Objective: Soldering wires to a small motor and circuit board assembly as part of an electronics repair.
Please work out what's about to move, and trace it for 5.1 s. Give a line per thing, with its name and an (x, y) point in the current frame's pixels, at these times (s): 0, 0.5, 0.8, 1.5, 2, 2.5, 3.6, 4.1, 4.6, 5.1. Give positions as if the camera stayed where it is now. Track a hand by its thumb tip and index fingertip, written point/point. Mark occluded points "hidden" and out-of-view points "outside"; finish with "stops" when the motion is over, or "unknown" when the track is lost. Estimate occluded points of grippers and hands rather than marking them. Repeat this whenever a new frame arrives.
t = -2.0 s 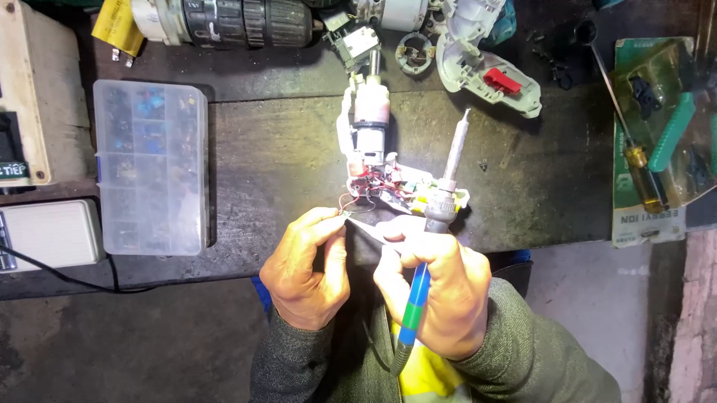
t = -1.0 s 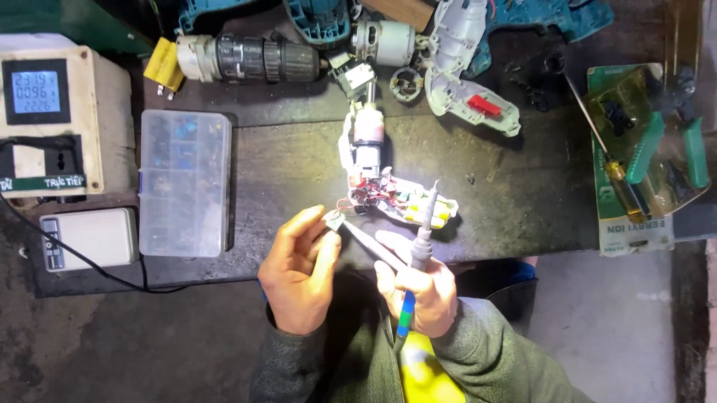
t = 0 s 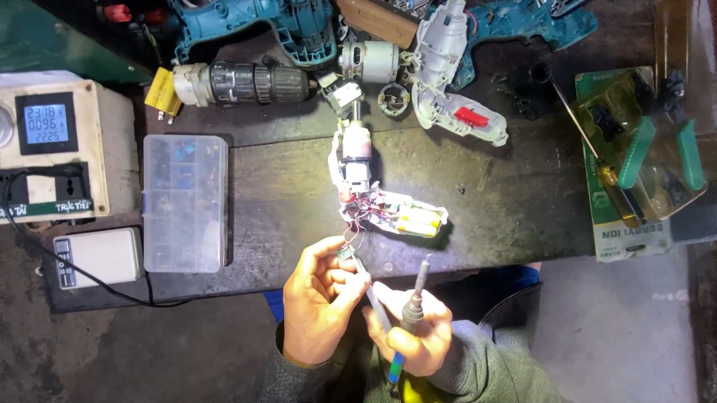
soldering iron with blue and green handle: (411, 316) (408, 287) (425, 255) (439, 252) (415, 305) (453, 259) (420, 300) (420, 294) stops
metal tweezers: (376, 302) (362, 275) (362, 249) (366, 271) (369, 287) (379, 280) (391, 261) stops
small green circuit board: (346, 254) (324, 230) (318, 213) (345, 240) (347, 248) (343, 241) (347, 244) stops
left hand: (366, 280)/(345, 241) (341, 243)/(321, 217) (336, 223)/(313, 198) (341, 262)/(345, 228) (335, 249)/(349, 241) (331, 243)/(340, 240) (336, 249)/(338, 248) (337, 251)/(335, 250) stops
right hand: (386, 325)/(379, 305) (363, 296)/(391, 311) (380, 254)/(396, 270) (467, 292)/(433, 270) (376, 327)/(405, 318) (448, 277)/(428, 261) (421, 300)/(420, 284) (423, 293)/(425, 283) (428, 288)/(429, 282) (424, 286)/(425, 283)

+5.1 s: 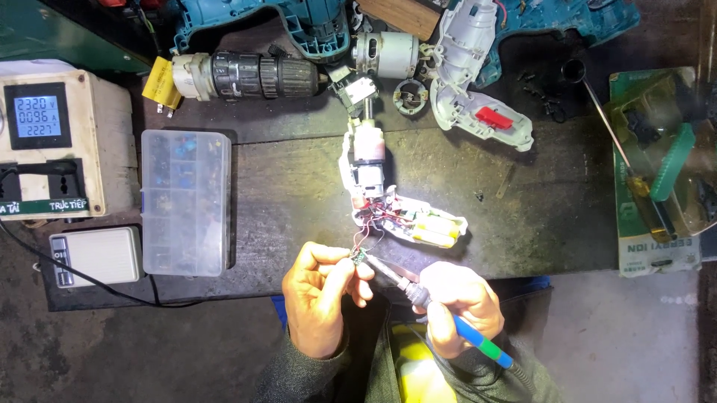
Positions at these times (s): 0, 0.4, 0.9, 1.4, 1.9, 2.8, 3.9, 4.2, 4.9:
soldering iron with blue and green handle: (431, 306) (432, 306) (430, 307) (430, 311) (430, 311) (428, 311) (428, 310) (439, 299) (412, 291)
metal tweezers: (403, 271) (404, 270) (402, 272) (402, 272) (401, 272) (401, 271) (401, 271) (399, 270) (385, 262)
right hand: (437, 298)/(438, 296) (437, 299)/(438, 298) (433, 302)/(434, 298) (436, 309)/(437, 304) (436, 307)/(435, 304) (432, 310)/(434, 304) (433, 314)/(434, 306) (460, 330)/(453, 312) (397, 285)/(401, 306)

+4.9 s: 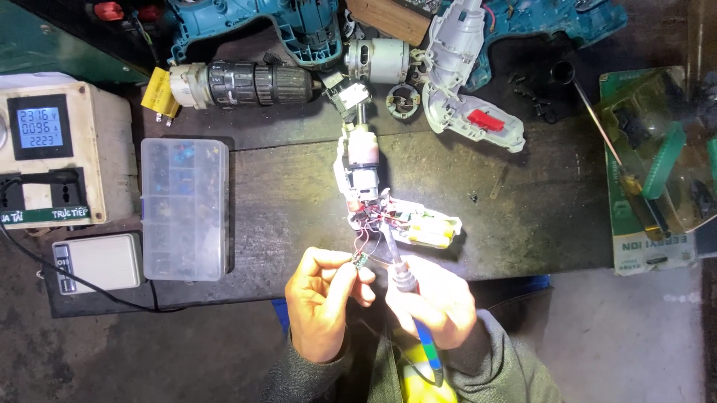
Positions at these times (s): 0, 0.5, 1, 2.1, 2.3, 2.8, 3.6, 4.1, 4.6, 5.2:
soldering iron with blue and green handle: (409, 291) (400, 293) (407, 275) (428, 308) (428, 305) (426, 292) (439, 289) (425, 309) (440, 307) (438, 291)
metal tweezers: (382, 263) (377, 266) (377, 252) (395, 270) (395, 270) (395, 267) (405, 263) (388, 260) (408, 257) (404, 253)
small green circuit board: (360, 260) (363, 264) (348, 249) (370, 252) (369, 253) (365, 254) (365, 248) stops
left hand: (351, 266)/(348, 268) (354, 271)/(351, 272) (339, 257)/(339, 253) (360, 241)/(360, 254) (353, 240)/(354, 256) (366, 268)/(354, 257) (379, 255)/(356, 251) (363, 252)/(348, 246) (368, 258)/(352, 247) (370, 258)/(353, 248)
right hand: (394, 286)/(398, 306) (390, 297)/(387, 296) (388, 272)/(391, 290) (406, 297)/(415, 314) (403, 290)/(417, 311) (402, 280)/(420, 303) (404, 293)/(437, 304) (433, 326)/(439, 301) (447, 311)/(441, 289) (435, 279)/(440, 280)

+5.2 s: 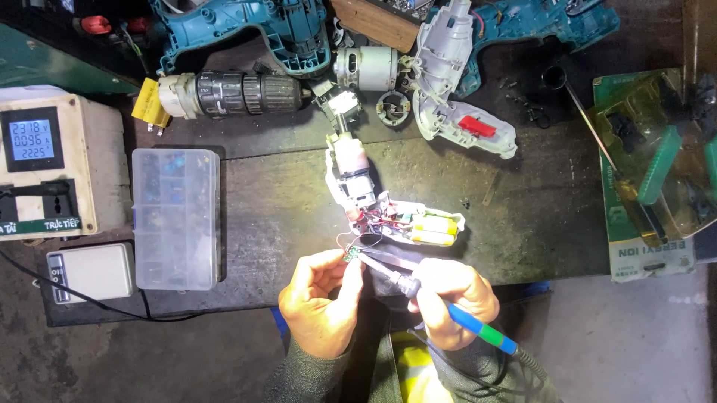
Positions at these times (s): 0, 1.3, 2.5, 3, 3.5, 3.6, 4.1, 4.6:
soldering iron with blue and green handle: (428, 298) (430, 297) (427, 296) (424, 295) (443, 300) stops
metal tweezers: (394, 259) (391, 258) (390, 258) (389, 258) (396, 261) (398, 260) (385, 273) (381, 277)
small green circuit board: (352, 254) (351, 256) (352, 256) (351, 255) (340, 255) stops
left hand: (360, 265)/(343, 254) (356, 265)/(337, 253) (356, 266)/(337, 255) (355, 266)/(337, 255) (339, 265)/(330, 254) (336, 264)/(329, 255) (328, 266)/(323, 252) (331, 270)/(327, 256)
right hand: (426, 285)/(430, 286) (425, 292)/(430, 285) (424, 291)/(426, 282) (420, 294)/(421, 283) (443, 297)/(449, 296) (456, 302)/(451, 290) (447, 317)/(442, 297) (443, 310)/(446, 297)

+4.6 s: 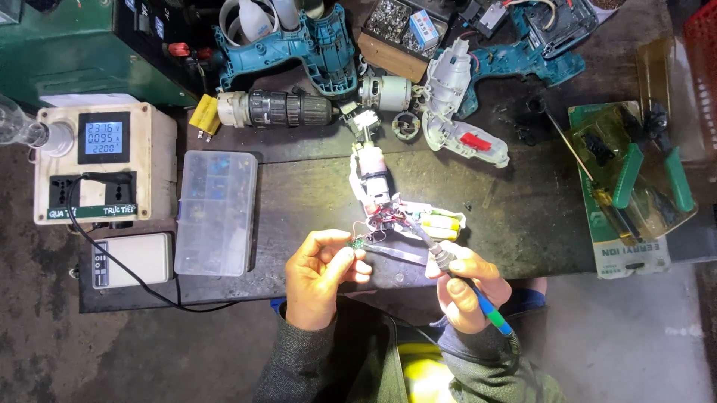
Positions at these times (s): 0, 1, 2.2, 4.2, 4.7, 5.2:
soldering iron with blue and green handle: (450, 269) (446, 274) (442, 276) (463, 21) hidden hidden
left hand: (352, 252)/(349, 241) (364, 259)/(354, 242) (343, 233)/(350, 240) unknown
right hand: (450, 281)/(453, 268) (445, 283)/(446, 269) (446, 284)/(448, 268) outside unknown

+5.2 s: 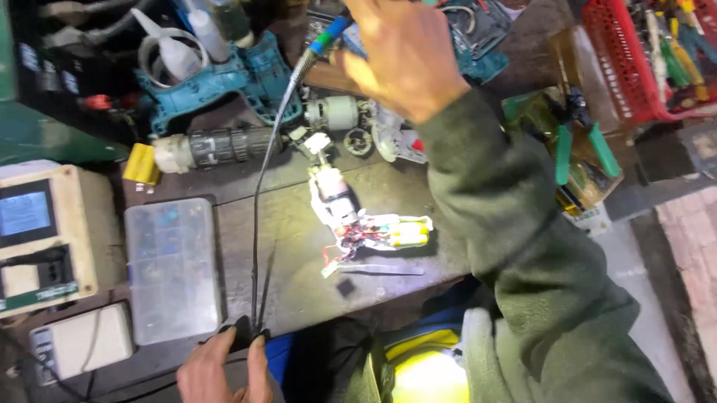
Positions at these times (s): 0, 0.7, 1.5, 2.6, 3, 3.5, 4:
left hand: (260, 334)/(236, 326) (360, 319)/(344, 313) (394, 327)/(384, 304) (385, 335)/(382, 321) (388, 336)/(378, 333) stops

